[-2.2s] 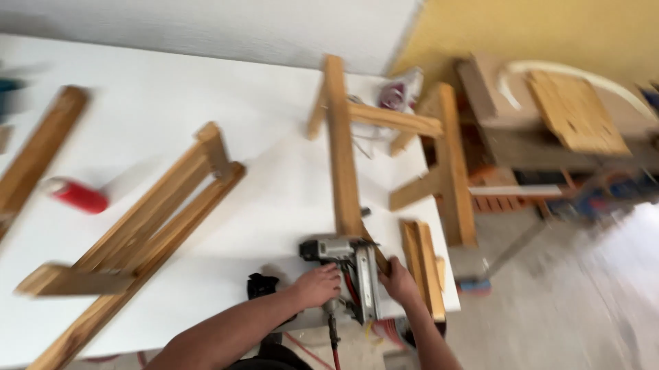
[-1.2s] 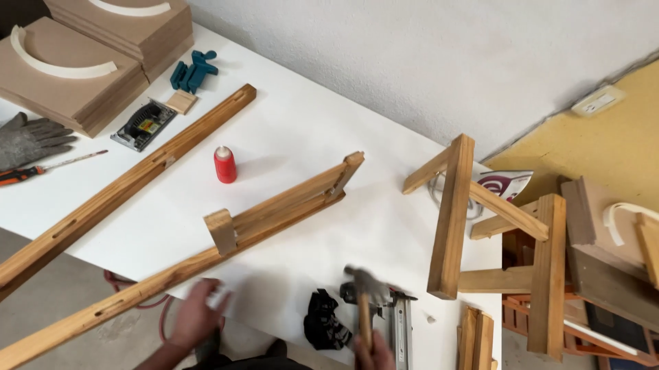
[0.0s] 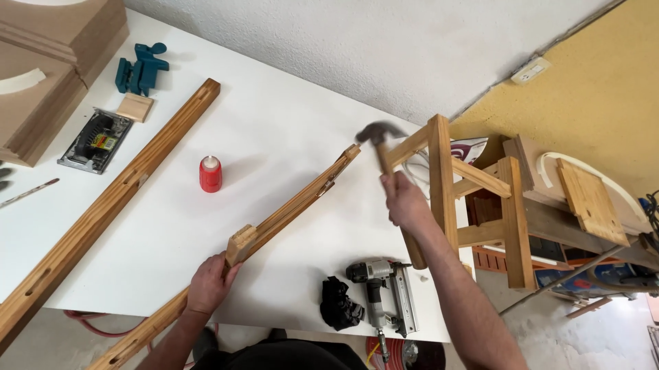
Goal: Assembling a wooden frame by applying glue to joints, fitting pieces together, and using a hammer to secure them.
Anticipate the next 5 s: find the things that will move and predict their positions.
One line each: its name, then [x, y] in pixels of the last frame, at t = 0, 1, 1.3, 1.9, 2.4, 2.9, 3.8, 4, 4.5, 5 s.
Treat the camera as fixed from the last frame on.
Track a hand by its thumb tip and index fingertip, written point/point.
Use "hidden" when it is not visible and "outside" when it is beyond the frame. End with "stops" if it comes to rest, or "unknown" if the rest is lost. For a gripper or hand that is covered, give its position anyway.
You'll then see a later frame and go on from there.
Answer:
claw hammer with wooden handle: [391, 180] [291, 261] [291, 267] [291, 265] [309, 264] [289, 258] [404, 180] [400, 174] stops
slatted wooden frame with long rail: [270, 228] [271, 225] [270, 228] [270, 231] [258, 239] [254, 235] [271, 229] [267, 225] stops
left hand: [239, 267]/[228, 259] [237, 269]/[226, 257] [235, 270]/[227, 260] [235, 270]/[225, 265] [241, 263]/[229, 248] [239, 261]/[227, 245] [355, 185]/[342, 168] [352, 165]/[341, 158] stops
right hand: [382, 172]/[387, 193] [298, 278]/[316, 278] [296, 284]/[316, 284] [293, 283]/[310, 286] [309, 281]/[320, 279] [286, 273]/[302, 272] [395, 180]/[401, 189] [392, 172]/[395, 183] [390, 167]/[394, 180] [392, 171]/[397, 185]

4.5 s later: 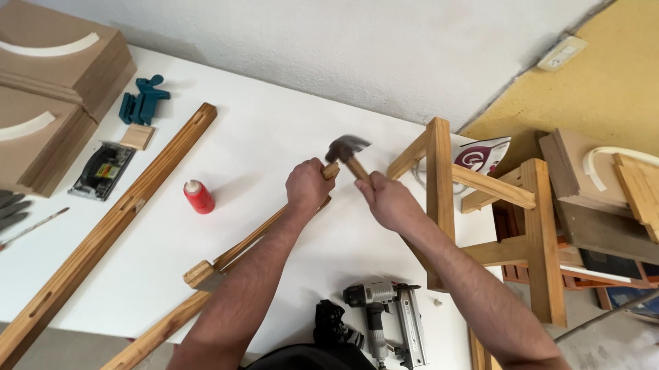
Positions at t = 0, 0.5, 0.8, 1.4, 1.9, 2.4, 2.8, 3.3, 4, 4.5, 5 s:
claw hammer with wooden handle: [369, 183] [370, 188] [369, 261] [354, 236] [341, 240] stops
thin wooden slat: hidden [251, 227] [251, 227] [251, 227] [251, 217] [245, 209] [250, 215] [245, 219] [261, 222] [268, 226] [265, 226]
left hand: [332, 181]/[322, 176] [330, 182]/[320, 177] [347, 187]/[314, 164] [209, 249]/[201, 244] [244, 233]/[238, 226] [235, 219]/[230, 207] [230, 220]/[236, 213] [227, 221]/[239, 217] [237, 220]/[249, 215] [236, 221]/[247, 215] [244, 220]/[253, 217]
right hand: [360, 183]/[370, 197] [362, 188]/[373, 201] [368, 244]/[357, 258] [350, 238]/[359, 234] [300, 248]/[311, 248] [244, 209]/[252, 214] [238, 209]/[248, 218] [243, 213]/[244, 217] [254, 218]/[252, 218] [275, 223]/[274, 217] [272, 226]/[276, 222]

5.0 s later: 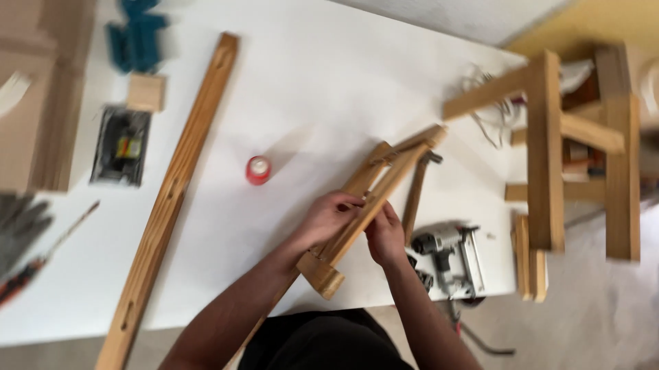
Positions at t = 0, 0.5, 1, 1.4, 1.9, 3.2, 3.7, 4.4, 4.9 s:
thin wooden slat: [366, 203] [374, 209] [373, 209] [375, 211] [374, 210] [372, 209] [377, 208] [380, 197] [380, 202]
left hand: [361, 210]/[366, 203] [375, 212]/[372, 203] [369, 212]/[367, 208] [368, 214]/[365, 210] [360, 214]/[359, 210] [364, 221]/[360, 215] [333, 232]/[326, 226] [309, 289]/[294, 285] [306, 291]/[289, 287]
right hand: [376, 204]/[371, 195] [375, 200]/[366, 198] [376, 199]/[367, 199] [377, 200]/[367, 203] [378, 199]/[363, 204] [376, 201]/[366, 205] [382, 200]/[372, 206] [376, 199]/[381, 207] [379, 200]/[382, 211]

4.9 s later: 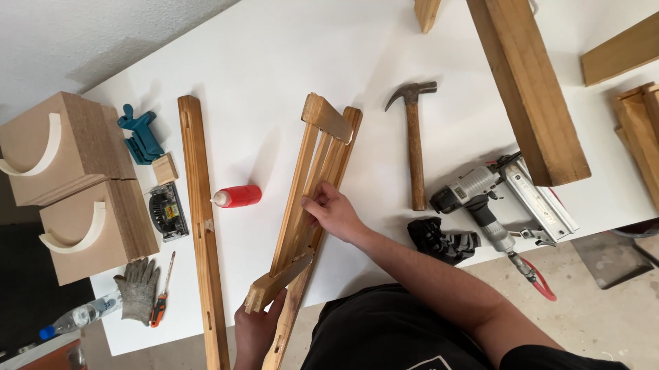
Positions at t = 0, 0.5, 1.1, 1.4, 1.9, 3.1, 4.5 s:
red glue bottle: [238, 195] [238, 195] [238, 195] [238, 195] [235, 191] [230, 301] [244, 235]
slatted wooden frame with long rail: [300, 228] [298, 226] [297, 228] [288, 237] [288, 237] [289, 253] [270, 254]
left hand: [283, 295]/[273, 293] [284, 294]/[278, 303] [286, 296]/[279, 293] [255, 281]/[249, 306] [239, 202]/[229, 192] [292, 300]/[258, 280] [271, 300]/[254, 280]
right hand: [301, 198]/[316, 205] [300, 201]/[313, 209] [312, 195]/[325, 204] [370, 195]/[368, 200] [330, 245]/[336, 255] [193, 354]/[179, 327] [195, 247]/[208, 227]

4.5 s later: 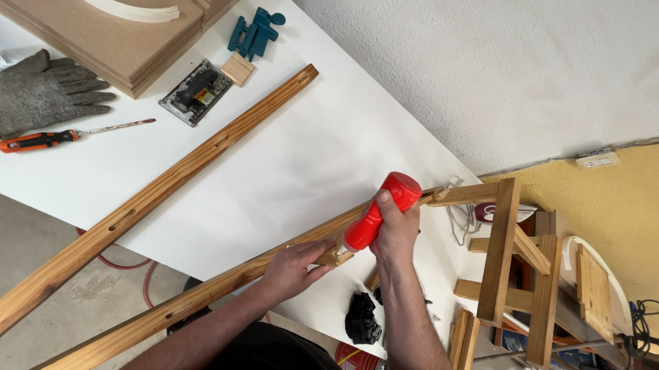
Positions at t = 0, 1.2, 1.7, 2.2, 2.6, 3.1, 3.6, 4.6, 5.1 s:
red glue bottle: [379, 214] [386, 210] [427, 253] [424, 248] [413, 238] [387, 223] [385, 217] [389, 209] [357, 186]
slatted wooden frame with long rail: [335, 234] [336, 241] [340, 240] [332, 241] [332, 239] [325, 239] [324, 239] [329, 233] [318, 228]
left hand: [330, 267]/[335, 243] [330, 269]/[332, 246] [330, 270]/[333, 246] [327, 259]/[328, 234] [328, 255]/[327, 230] [323, 249]/[322, 225] [318, 246]/[318, 223] [310, 226]/[309, 207] [304, 211]/[304, 196]
right hand: [377, 193]/[387, 191] [387, 193]/[394, 194] [441, 253]/[433, 241] [446, 252]/[434, 238] [430, 235]/[428, 224] [399, 216]/[402, 208] [397, 208]/[399, 200] [403, 210]/[406, 193] [375, 183]/[374, 173]

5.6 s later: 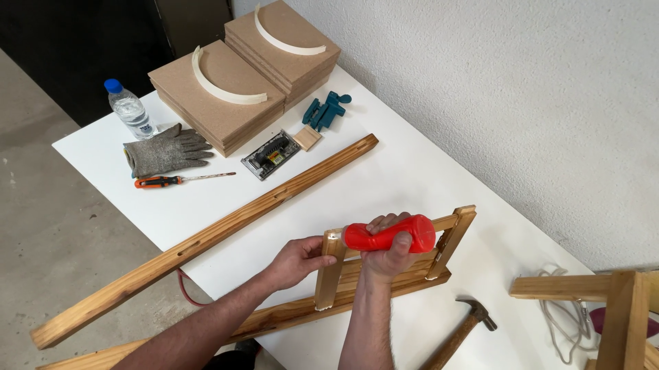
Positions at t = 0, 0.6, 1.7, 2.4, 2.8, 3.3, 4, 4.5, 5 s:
red glue bottle: [388, 235] [396, 231] [413, 301] [411, 306] [424, 300] [576, 304] [574, 255] stops
slatted wooden frame with long rail: [350, 283] [353, 282] [377, 312] [374, 311] [379, 310] [399, 301] [391, 305] stops
left hand: [335, 261]/[339, 247] [334, 261]/[338, 244] [368, 363]/[376, 341] [370, 363]/[377, 341] [370, 362]/[377, 339] [357, 334]/[363, 307] [331, 354]/[352, 310] [323, 351]/[343, 309] [324, 351]/[346, 307]
right hand: [403, 230]/[405, 222] [414, 225]/[414, 221] [418, 270]/[411, 282] [418, 273]/[408, 292] [431, 270]/[423, 283] [620, 305]/[576, 295] [596, 227]/[589, 240] stops

